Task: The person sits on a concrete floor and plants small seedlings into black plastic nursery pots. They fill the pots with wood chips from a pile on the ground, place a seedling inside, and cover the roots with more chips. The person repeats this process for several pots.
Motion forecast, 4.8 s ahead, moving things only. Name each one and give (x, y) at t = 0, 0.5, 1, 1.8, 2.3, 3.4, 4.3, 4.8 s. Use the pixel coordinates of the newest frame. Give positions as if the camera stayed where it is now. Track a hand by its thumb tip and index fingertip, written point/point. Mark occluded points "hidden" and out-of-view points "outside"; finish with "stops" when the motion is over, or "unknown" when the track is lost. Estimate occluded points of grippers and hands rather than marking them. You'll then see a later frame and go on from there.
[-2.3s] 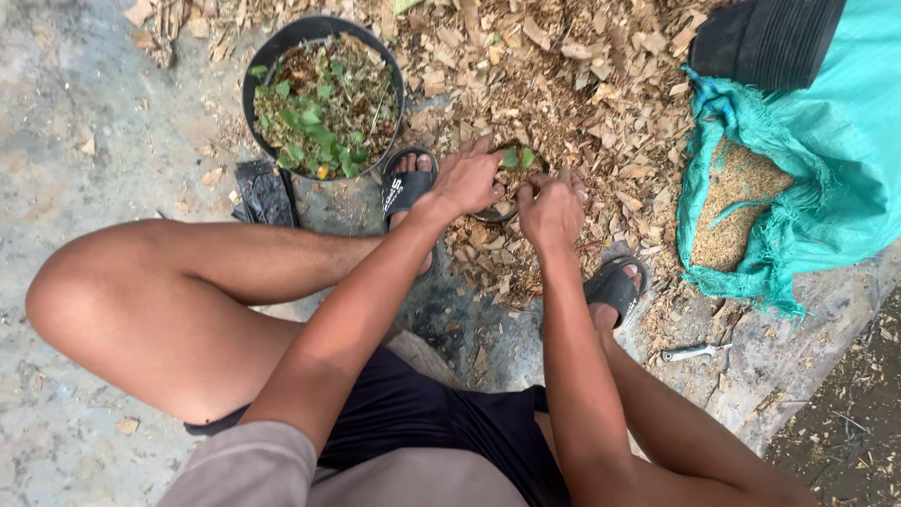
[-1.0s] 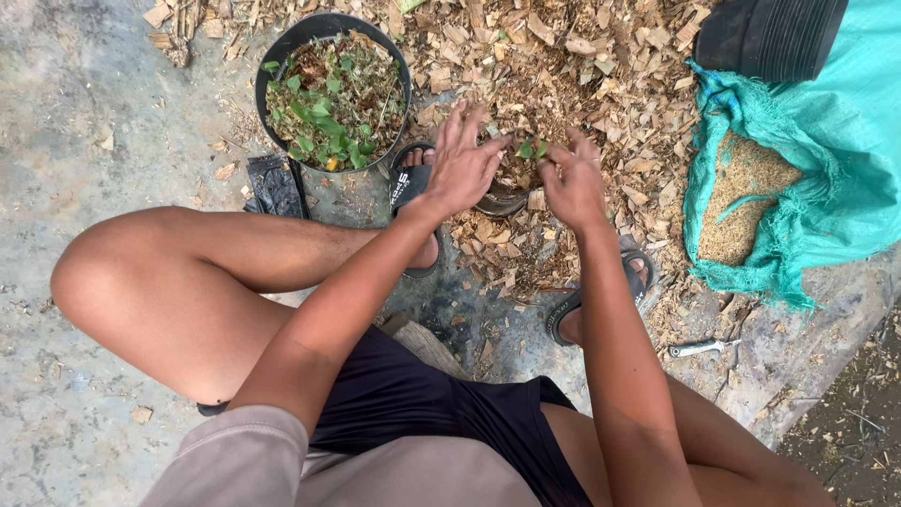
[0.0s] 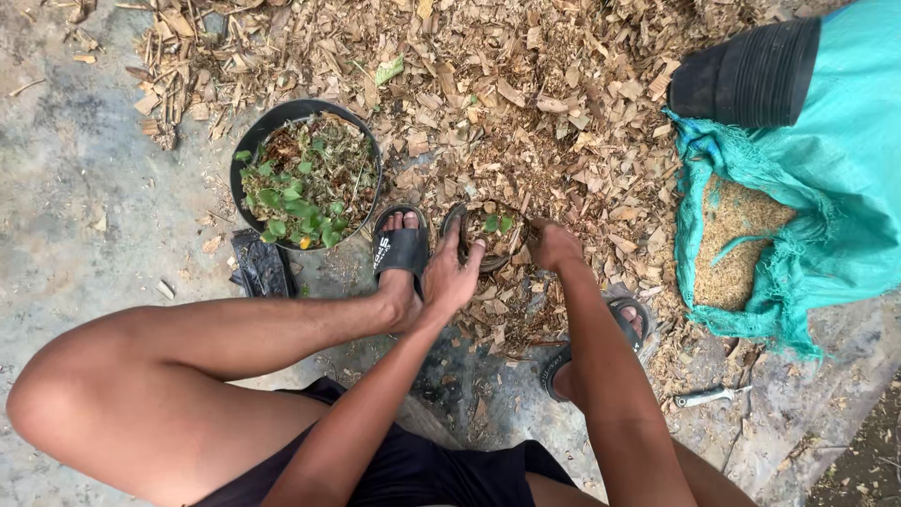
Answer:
left hand: (477, 246)/(451, 220) (470, 226)/(472, 201) (499, 248)/(487, 224) (488, 234)/(480, 219) (482, 233)/(487, 203) (465, 242)/(472, 232) (473, 234)/(485, 209) (478, 227)/(488, 211)
right hand: (534, 241)/(535, 222) (492, 203)/(504, 185) (520, 287)/(533, 252) (527, 227)/(519, 194) (513, 219)/(506, 206) (529, 226)/(539, 238) (526, 238)/(520, 225) (515, 234)/(524, 217)

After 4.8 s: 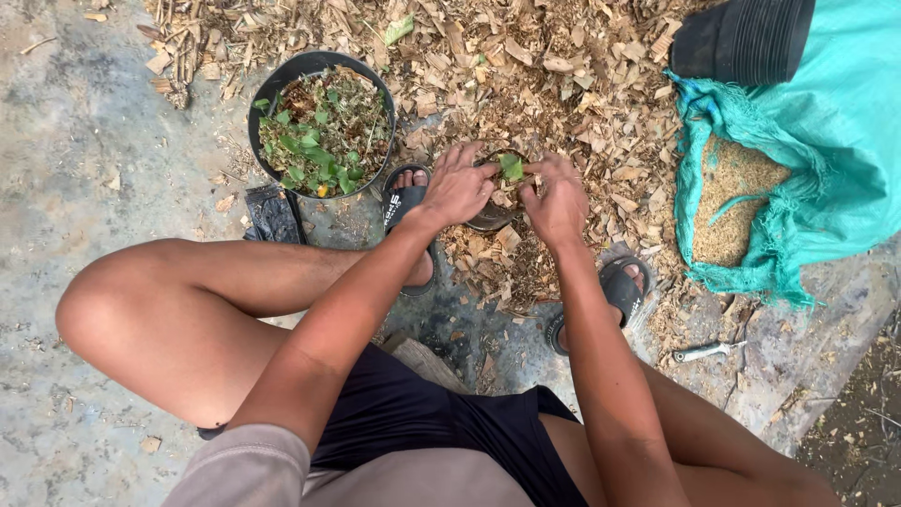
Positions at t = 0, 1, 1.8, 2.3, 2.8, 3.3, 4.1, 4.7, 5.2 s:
black nursery bag with seedling: (507, 177) (833, 202) (743, 412) (741, 402) stops
black plastic nursery bag: (273, 215) (273, 215) hidden hidden hidden (264, 225) (273, 215) (238, 230) (207, 232)
left hand: (487, 183)/(496, 170) (521, 200)/(520, 185) (489, 225)/(493, 212) (453, 221)/(455, 207) (404, 189)/(382, 137) (256, 233)/(236, 218) (268, 235)/(268, 243) (222, 236)/(212, 247) (183, 230)/(187, 247)
right hand: (524, 187)/(532, 172) (892, 250)/(857, 246) (744, 423)/(737, 419) (740, 415)/(709, 407) (768, 240)/(763, 239) (585, 208)/(587, 190) (546, 271)/(543, 252) (516, 238)/(517, 226) (502, 239)/(504, 230)

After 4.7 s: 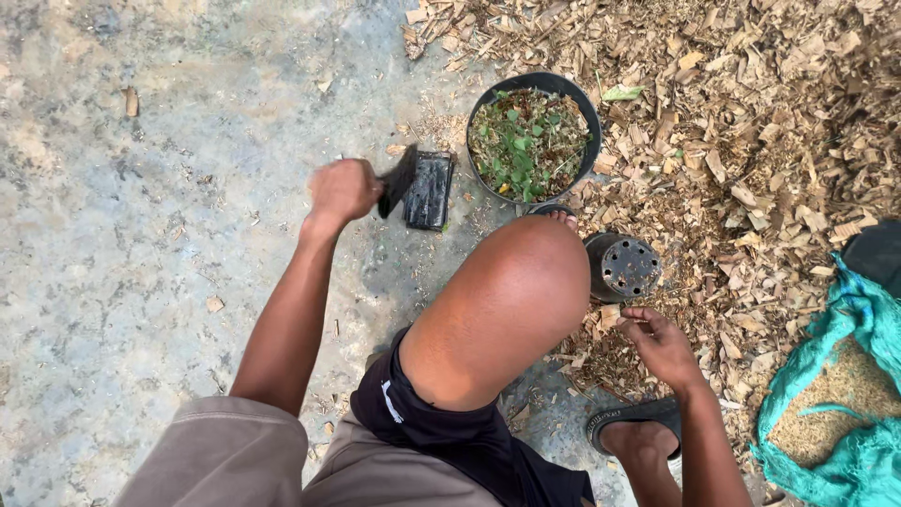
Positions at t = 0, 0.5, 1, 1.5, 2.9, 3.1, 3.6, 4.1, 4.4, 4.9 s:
black plastic nursery bag: (397, 179) (380, 168) (538, 68) (708, 179) (635, 328) (648, 320) (665, 301) (661, 292) (666, 281) (639, 284)
flat black plastic nursery bag: hidden (394, 221) (382, 257) stops
handful of wood chips: hidden hidden hidden hidden hidden hidden (693, 231) (713, 267) (742, 257) (664, 276)
left hand: (386, 177)/(371, 180) (367, 157)/(359, 171) (520, 28)/(485, 41) (719, 255)/(690, 237) (590, 323)/(616, 304) (605, 322)/(631, 298) (626, 301)/(651, 275) (633, 294)/(650, 259) (634, 289)/(646, 258) (623, 292)/(631, 252)
right hand: (624, 323)/(626, 312) (614, 317)/(616, 309) (645, 279)/(648, 256) (700, 246)/(692, 230) (628, 232)/(661, 202) (661, 250)/(666, 215) (651, 259)/(667, 240) (735, 269)/(763, 264) (737, 271)/(748, 266) (676, 292)/(680, 270)

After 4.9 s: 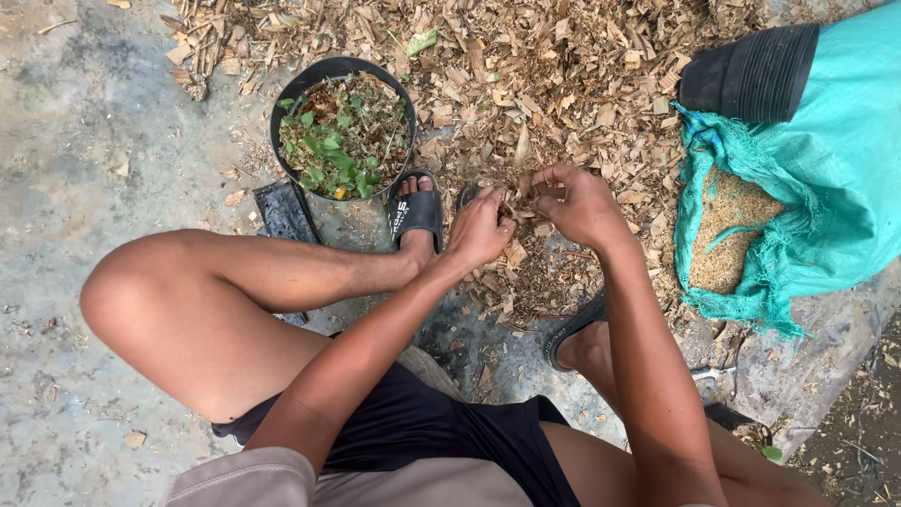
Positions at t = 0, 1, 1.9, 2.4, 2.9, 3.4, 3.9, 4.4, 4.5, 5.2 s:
handful of wood chips: hidden hidden hidden hidden (503, 268) (584, 254) (566, 183) (552, 176) (552, 180) (536, 181)
left hand: (508, 225)/(498, 187) (490, 198)/(495, 175) (490, 237)/(496, 235) (495, 237)/(505, 215) (497, 237)/(492, 235) (498, 242)/(502, 216) (508, 215)/(505, 179) (513, 198)/(514, 188) (513, 198)/(512, 188) (534, 176)/(525, 163)
right hand: (540, 208)/(537, 186) (516, 209)/(501, 201) (519, 220)/(509, 222) (556, 254)/(585, 264) (498, 292)/(513, 254) (571, 254)/(569, 251) (556, 192)/(559, 186) (547, 186)/(555, 169) (542, 182)/(552, 173) (522, 199)/(522, 178)

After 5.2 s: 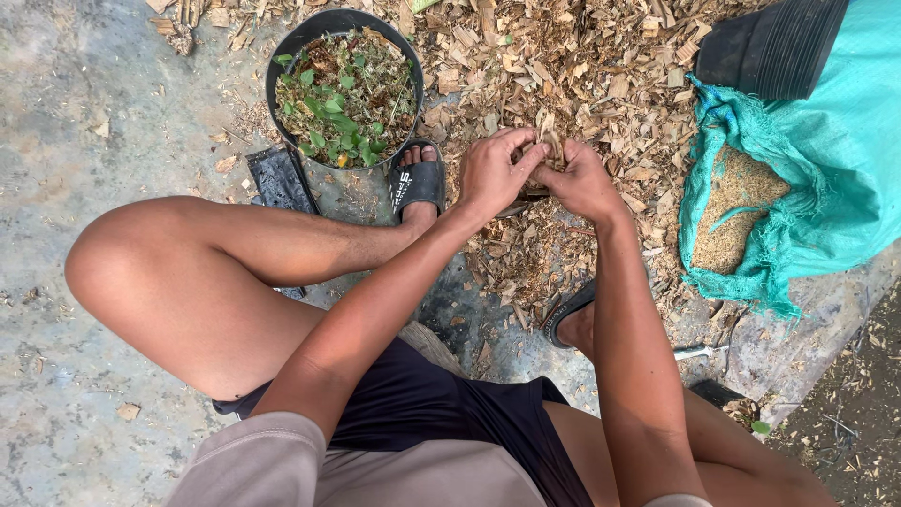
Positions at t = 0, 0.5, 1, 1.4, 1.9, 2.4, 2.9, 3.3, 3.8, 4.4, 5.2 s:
black plastic nursery bag: (532, 180) (523, 175) (521, 172) (522, 178) (532, 172) (514, 165) (517, 170) (520, 177) stops
handful of wood chips: (549, 152) (524, 172) (524, 172) (524, 172) (524, 172) (524, 172) (524, 172) (524, 172) (524, 172) (524, 172) hidden
handful of wood chips: hidden hidden hidden hidden hidden hidden hidden hidden (499, 234) (524, 239) (539, 162)
short brown wood sliver: (543, 132) (516, 139) (517, 146) (534, 156) (873, 213) hidden hidden hidden hidden hidden hidden
left hand: (546, 148)/(536, 134) (499, 116)/(496, 110) (509, 136)/(501, 126) (525, 140)/(518, 142) (517, 174)/(516, 163) (486, 201)/(486, 204) (500, 202)/(505, 195) (505, 213)/(511, 184) (492, 221)/(498, 188) (496, 214)/(505, 191) (517, 145)/(532, 145)
right hand: (531, 171)/(533, 150) (553, 166)/(546, 138) (559, 171)/(549, 159) (539, 182)/(540, 169) (867, 286)/(874, 299) (508, 189)/(499, 187) (513, 189)/(499, 180) (548, 238)/(589, 257) (509, 240)/(548, 211) (539, 247)/(542, 214) (527, 185)/(530, 170)

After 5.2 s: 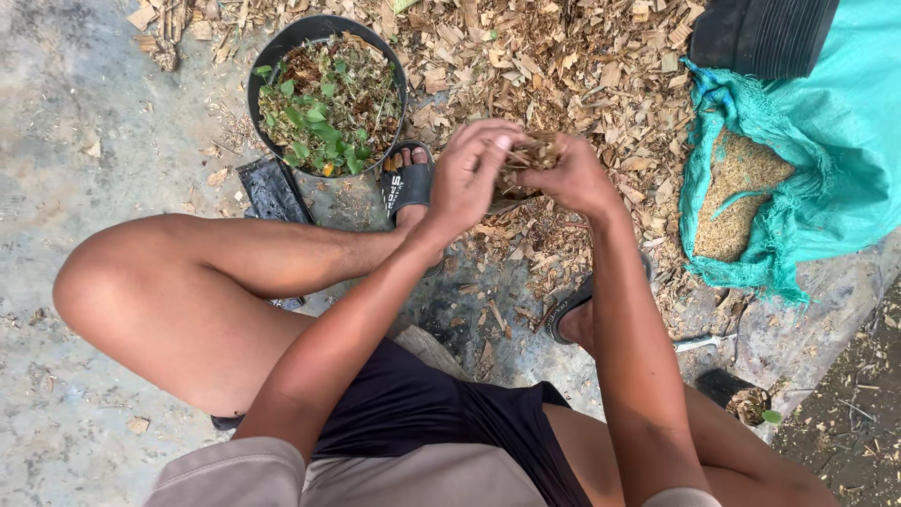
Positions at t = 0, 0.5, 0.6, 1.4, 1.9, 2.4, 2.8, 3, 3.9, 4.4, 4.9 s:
black plastic nursery bag: (514, 180) (514, 180) (514, 180) (506, 169) (498, 175) (503, 162) (515, 169) (503, 171) (515, 165) (515, 166) (503, 170)
handful of wood chips: (529, 158) (517, 159) (516, 164) (501, 168) stops
thin dry twig: (527, 145) (497, 163) (510, 167) hidden hidden (54, 355) stops
left hand: (503, 143)/(518, 142) (468, 145)/(470, 143) (483, 164)/(480, 170) (463, 217)/(460, 209) (423, 220)/(431, 195) (476, 211)/(506, 184) (475, 191)/(480, 190) (484, 205)/(489, 203) (491, 205)/(491, 204) (484, 197)/(487, 186) (372, 105)/(370, 103)
right hand: (519, 182)/(521, 167) (513, 176)/(508, 149) (518, 178)/(512, 156) (513, 183)/(502, 171) (526, 168)/(512, 166) (522, 169)/(512, 164) (506, 181)/(507, 187) (507, 191)/(496, 182) (512, 198)/(505, 171) (517, 187)/(505, 176) (525, 172)/(517, 146)

